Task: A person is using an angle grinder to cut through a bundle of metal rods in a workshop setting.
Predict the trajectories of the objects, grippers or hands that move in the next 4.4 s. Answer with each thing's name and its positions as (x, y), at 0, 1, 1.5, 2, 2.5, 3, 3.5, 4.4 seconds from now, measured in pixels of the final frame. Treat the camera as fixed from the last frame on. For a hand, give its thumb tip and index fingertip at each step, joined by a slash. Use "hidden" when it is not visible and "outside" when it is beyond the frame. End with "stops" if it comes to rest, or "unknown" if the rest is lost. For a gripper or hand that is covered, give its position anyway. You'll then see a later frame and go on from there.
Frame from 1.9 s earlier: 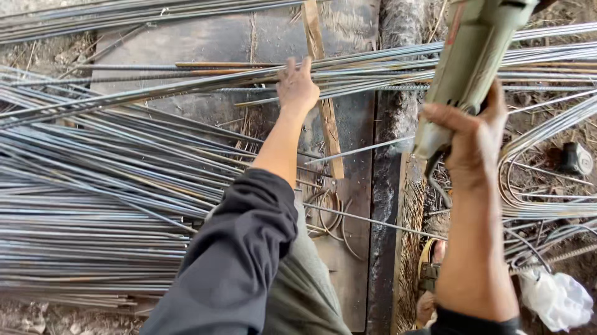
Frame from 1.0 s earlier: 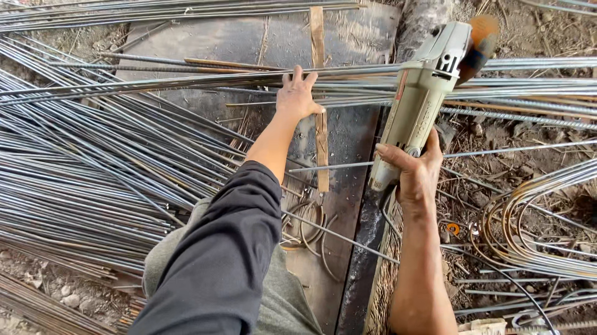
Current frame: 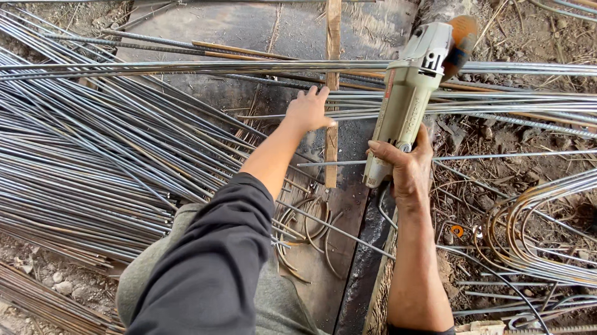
pale green angle grinder: (409, 96) (343, 65) (358, 73) (332, 69) (314, 68) stops
splayed bunch of steel rods: (466, 105) (454, 90) stops
left hand: (334, 126)/(326, 95) (322, 168)/(325, 154) (329, 140)/(333, 159) (319, 134)/(326, 150) (263, 73)/(244, 64) (256, 71)/(241, 70) stops
right hand: (368, 149)/(402, 122) (311, 101)/(347, 85) (322, 111)/(355, 94) (307, 106)/(341, 86) (297, 106)/(327, 85) (297, 101)/(322, 85) (299, 103)/(323, 86) (300, 107)/(317, 94)

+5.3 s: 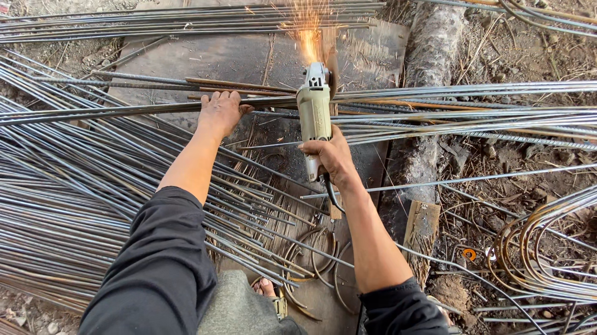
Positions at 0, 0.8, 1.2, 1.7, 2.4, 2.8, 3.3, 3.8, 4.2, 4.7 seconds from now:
left hand: (252, 109)/(235, 108) (251, 109)/(235, 108) (252, 109)/(235, 109) (253, 109)/(235, 109) (252, 109)/(235, 110) (252, 108)/(235, 109) (252, 108)/(236, 109) (254, 107)/(236, 110) (253, 98)/(237, 104) (253, 93)/(238, 105)
right hand: (301, 153)/(316, 138) (298, 152)/(316, 133) (299, 153)/(314, 135) (298, 152)/(315, 133) (299, 152)/(315, 136) (297, 152)/(314, 133) (298, 152)/(314, 136) (298, 153)/(315, 137) (299, 160)/(321, 134) (297, 150)/(324, 125)

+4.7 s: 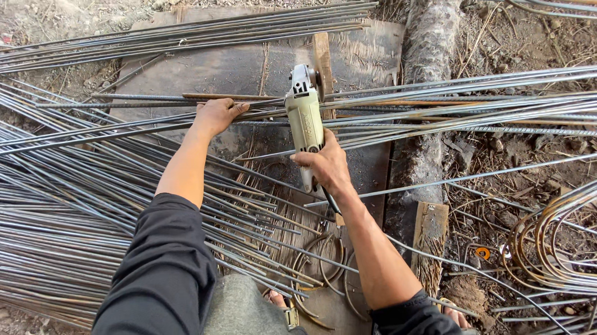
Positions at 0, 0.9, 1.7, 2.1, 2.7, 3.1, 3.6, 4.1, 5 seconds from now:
left hand: (248, 106)/(234, 118) (249, 107)/(238, 118) (248, 107)/(238, 118) (242, 102)/(238, 116) (240, 133)/(235, 124) stops
right hand: (294, 162)/(320, 134) (293, 157)/(312, 133) (292, 159)/(311, 138) (296, 163)/(314, 141) (294, 160)/(310, 143) stops

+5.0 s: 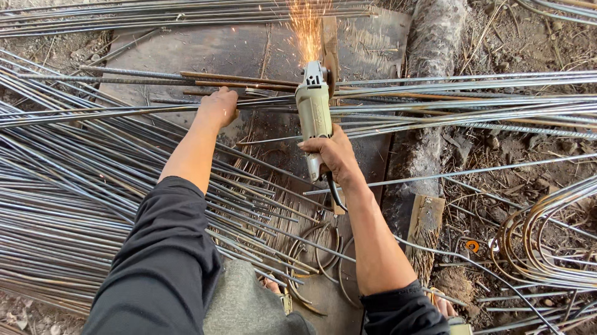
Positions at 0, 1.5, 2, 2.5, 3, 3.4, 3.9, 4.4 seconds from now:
pale green angle grinder: (314, 111) (315, 114) (315, 114) (315, 114) (316, 116) (318, 118) (411, 133) (420, 189)
short bundle of steel rods: (157, 110) (159, 111) (159, 111) (159, 113) (158, 113) (157, 114) (160, 145) (165, 243)
left hand: (238, 116)/(235, 106) (237, 117)/(235, 108) (239, 121)/(236, 109) (237, 120)/(236, 109) (236, 118)/(237, 109) (236, 120)/(235, 107) (218, 164)/(217, 162) (360, 283)/(346, 257)
right hand: (301, 151)/(317, 136) (303, 153)/(317, 139) (303, 152)/(319, 138) (301, 153)/(318, 138) (305, 155)/(322, 138) (306, 160)/(325, 136) (378, 180)/(403, 153) (376, 216)/(397, 194)

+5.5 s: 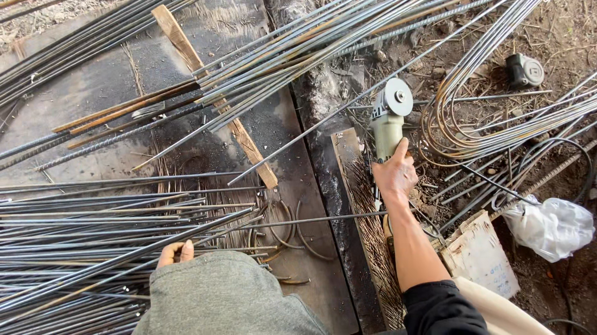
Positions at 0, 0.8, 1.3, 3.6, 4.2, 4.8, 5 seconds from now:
short bundle of steel rods: (121, 260) (89, 271) (82, 276) outside outside hidden hidden
long bundle of steel rods: (326, 20) (326, 20) (326, 20) (326, 20) (326, 20) (326, 20) outside
left hand: (191, 249)/(186, 249) (179, 256)/(179, 259) (168, 265)/(165, 267) outside outside (196, 95)/(186, 112) (272, 33)/(252, 37)
right hand: (377, 169)/(410, 143) (373, 177)/(394, 144) (258, 184)/(263, 170) (147, 324)/(180, 310) (85, 287)/(67, 249) (372, 196)/(365, 174) (416, 214)/(406, 194)

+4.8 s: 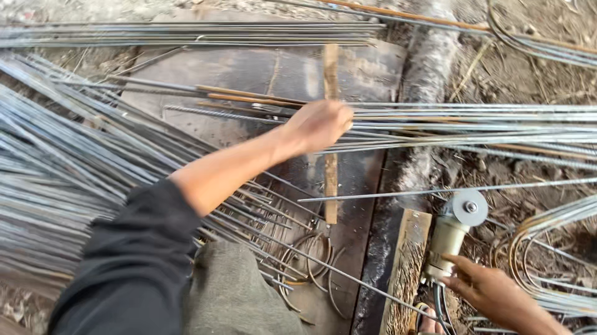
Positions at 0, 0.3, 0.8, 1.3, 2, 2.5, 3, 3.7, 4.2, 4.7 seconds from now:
long bundle of steel rods: (485, 110) (536, 101) (548, 105) outside outside (567, 186) outside (589, 188) (451, 142) (359, 152)
left hand: (350, 128)/(335, 136) (420, 105)/(399, 99) (416, 120)/(397, 115) (452, 123)/(418, 117) (437, 214)/(392, 215) unknown
right hand: (444, 286)/(441, 261) (472, 324)/(467, 300) outside/(496, 331) (521, 319)/(507, 303) outside outside (524, 166)/(508, 167) (419, 227)/(414, 212) (358, 174)/(369, 171) (310, 180)/(308, 174)

